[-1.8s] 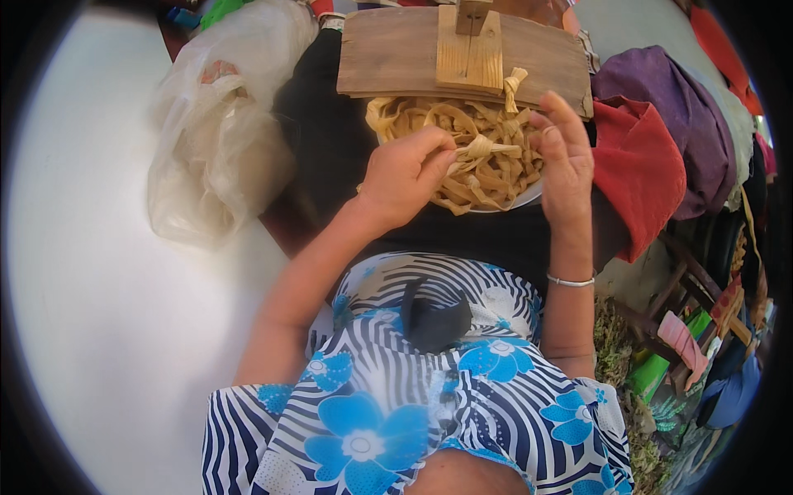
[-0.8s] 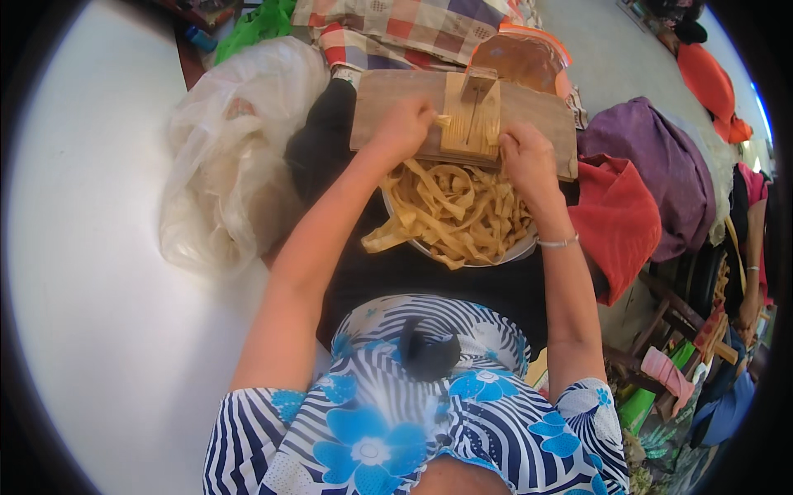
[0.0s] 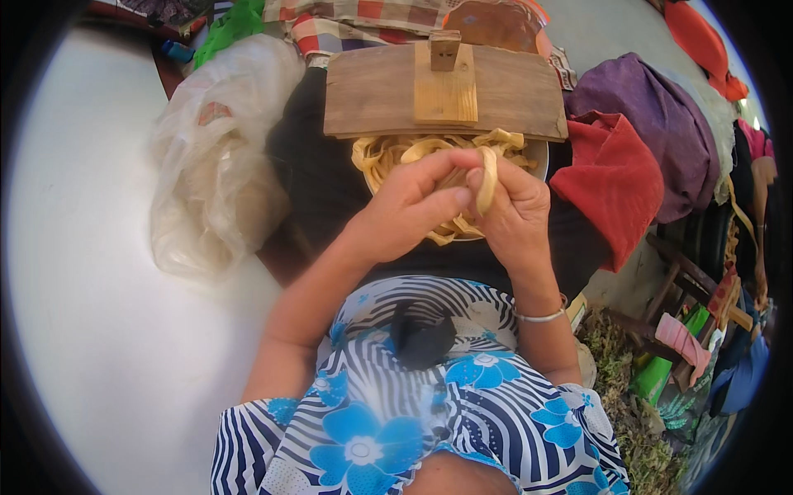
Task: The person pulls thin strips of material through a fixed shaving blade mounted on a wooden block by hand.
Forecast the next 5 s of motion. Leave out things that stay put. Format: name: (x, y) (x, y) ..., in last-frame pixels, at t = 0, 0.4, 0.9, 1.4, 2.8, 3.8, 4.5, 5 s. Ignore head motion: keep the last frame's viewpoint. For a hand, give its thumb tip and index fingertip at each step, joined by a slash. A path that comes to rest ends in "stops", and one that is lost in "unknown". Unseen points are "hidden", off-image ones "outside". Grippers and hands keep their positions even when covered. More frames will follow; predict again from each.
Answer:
bunch of pale yellow strips: (487, 179) (480, 162) (464, 183) (440, 172) (447, 102) (434, 243) (462, 168) (462, 194)
left hand: (465, 183)/(485, 174) (470, 183)/(475, 178) (468, 194)/(464, 169) (419, 191)/(417, 187) (429, 100)/(433, 102) (456, 214)/(436, 223) (456, 194)/(461, 198) (440, 197)/(452, 182)
right hand: (474, 175)/(456, 162) (483, 159)/(481, 150) (462, 180)/(452, 183) (483, 167)/(487, 139) (479, 103)/(473, 97) (447, 251)/(457, 265) (466, 180)/(458, 163) (457, 195)/(452, 209)

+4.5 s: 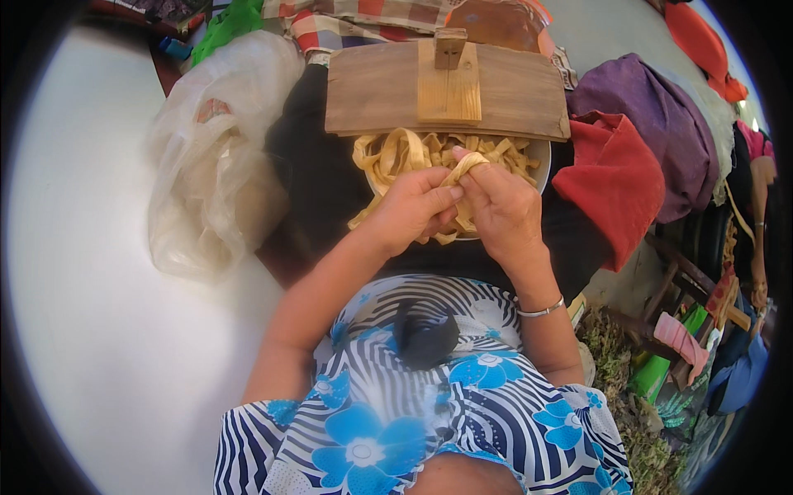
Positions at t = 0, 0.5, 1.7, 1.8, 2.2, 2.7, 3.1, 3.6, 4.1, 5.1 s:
bunch of pale yellow strips: (463, 167) (464, 193) (462, 165) (466, 161) (449, 105) (429, 92) (473, 146) (562, 192) (472, 158) (462, 175)
left hand: (458, 194)/(462, 197) (441, 196)/(454, 181) (448, 179)/(443, 173) (453, 172)/(443, 168) (431, 102)/(436, 109) (418, 92)/(411, 90) (470, 143)/(475, 152) (513, 212)/(526, 178) (457, 175)/(461, 163) (450, 194)/(451, 195)
right hand: (468, 179)/(460, 162) (458, 195)/(453, 208) (474, 163)/(468, 136) (469, 169)/(460, 154) (479, 106)/(471, 104) (482, 103)/(483, 100) (479, 136)/(481, 126) (535, 189)/(523, 155) (481, 162)/(484, 171) (501, 157)/(498, 142)

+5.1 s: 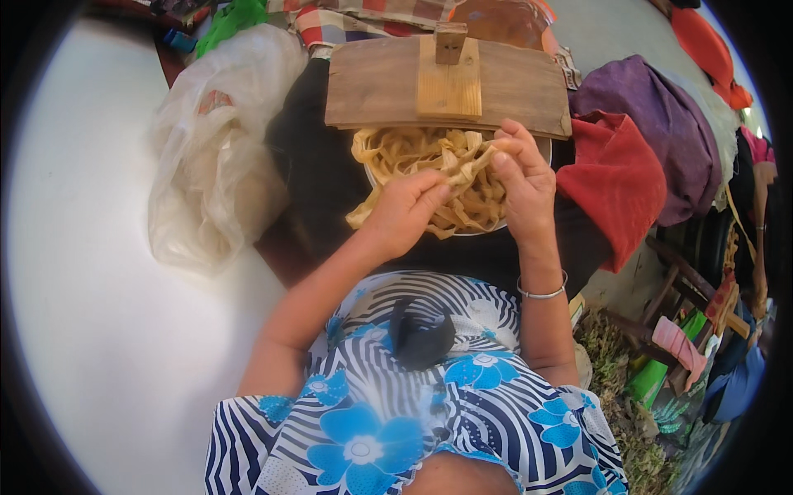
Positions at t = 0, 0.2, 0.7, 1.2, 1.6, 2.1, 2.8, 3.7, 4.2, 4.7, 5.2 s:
bunch of pale yellow strips: (463, 171) (461, 157) (453, 93) (441, 112) (460, 164) (520, 131) (475, 176) (461, 159) (454, 99) (445, 93) (487, 141)
left hand: (450, 189)/(451, 190) (440, 172)/(436, 165) (433, 92)/(442, 96) (431, 110)/(429, 114) (451, 166)/(447, 168) (513, 183)/(525, 138) (460, 186)/(478, 157) (436, 177)/(437, 170) (435, 102)/(440, 104) (430, 85)/(424, 86) (488, 151)/(480, 159)
right hand: (504, 153)/(501, 138) (500, 141)/(499, 118) (485, 92)/(479, 90) (495, 107)/(496, 103) (468, 176)/(477, 182) (508, 135)/(501, 96) (470, 169)/(456, 176) (515, 129)/(519, 106) (480, 98)/(474, 97) (486, 95)/(487, 93) (495, 124)/(500, 132)

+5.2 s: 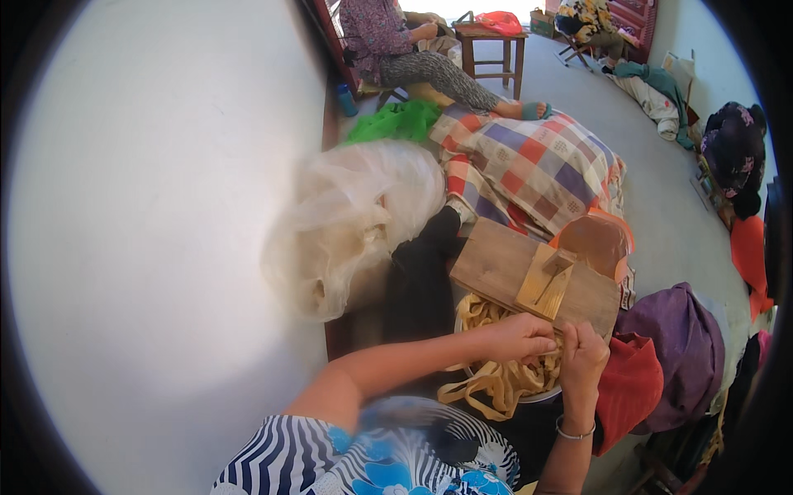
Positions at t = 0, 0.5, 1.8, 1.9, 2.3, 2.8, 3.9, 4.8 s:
bunch of pale yellow strips: (555, 339) (509, 452) (546, 346) (549, 343) (529, 347) (541, 338) (558, 342) (567, 337)
left hand: (553, 346)/(545, 350) (540, 411)/(542, 400) (544, 353)/(543, 340) (543, 344)/(540, 339) (511, 350)/(511, 348) (532, 329)/(532, 328) (548, 353)/(537, 357) (555, 354)/(554, 354)
right hand: (565, 330)/(565, 336) (504, 480)/(491, 486) (539, 353)/(536, 347) (542, 353)/(542, 347) (568, 348)/(575, 333) (549, 345)/(547, 335) (574, 344)/(575, 349) (564, 336)/(575, 319)

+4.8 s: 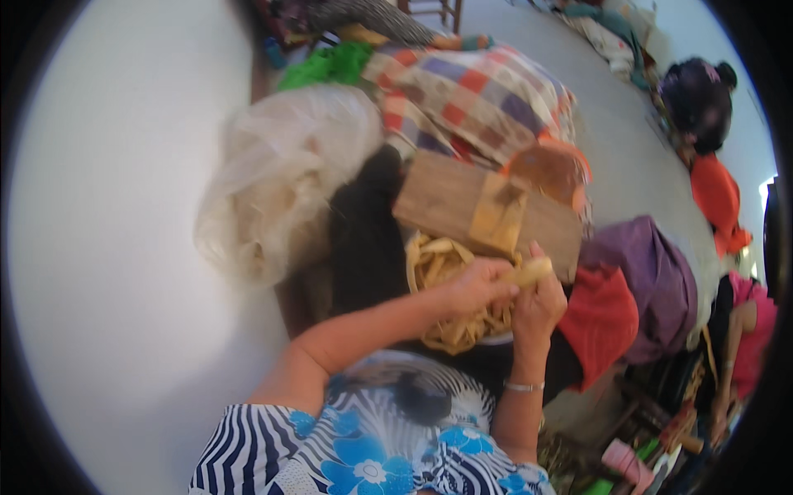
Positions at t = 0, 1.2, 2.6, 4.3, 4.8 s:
bunch of pale yellow strips: (529, 272) (499, 291) (507, 255) (501, 292) (489, 276)
left hand: (518, 291)/(516, 291) (479, 294)/(479, 297) (502, 260)/(499, 264) (498, 307)/(512, 286) (468, 281)/(472, 271)
right hand: (526, 271)/(536, 252) (520, 288)/(520, 282) (517, 262)/(519, 256) (495, 294)/(488, 287) (536, 275)/(541, 259)

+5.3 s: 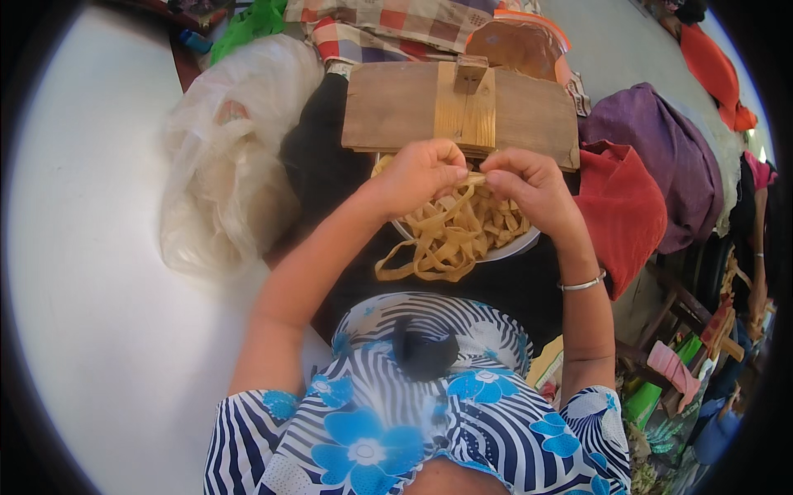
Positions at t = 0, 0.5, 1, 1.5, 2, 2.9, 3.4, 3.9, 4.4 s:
bunch of pale yellow strips: (475, 178) (462, 118) (470, 153) (501, 163) (543, 216) (498, 210) (487, 185) (471, 175) (457, 171)
left hand: (464, 174)/(461, 174) (442, 115)/(443, 117) (465, 147)/(464, 155) (505, 158)/(496, 162) (514, 192)/(526, 188) (480, 220)/(490, 198) (479, 186)/(476, 199) (465, 191)/(462, 183) (444, 180)/(454, 195)
right hand: (490, 179)/(484, 174) (491, 121)/(487, 122) (491, 138)/(493, 136) (515, 154)/(518, 145) (523, 218)/(501, 208) (488, 203)/(474, 199) (502, 182)/(500, 174) (487, 178)/(483, 167) (464, 242)/(459, 213)

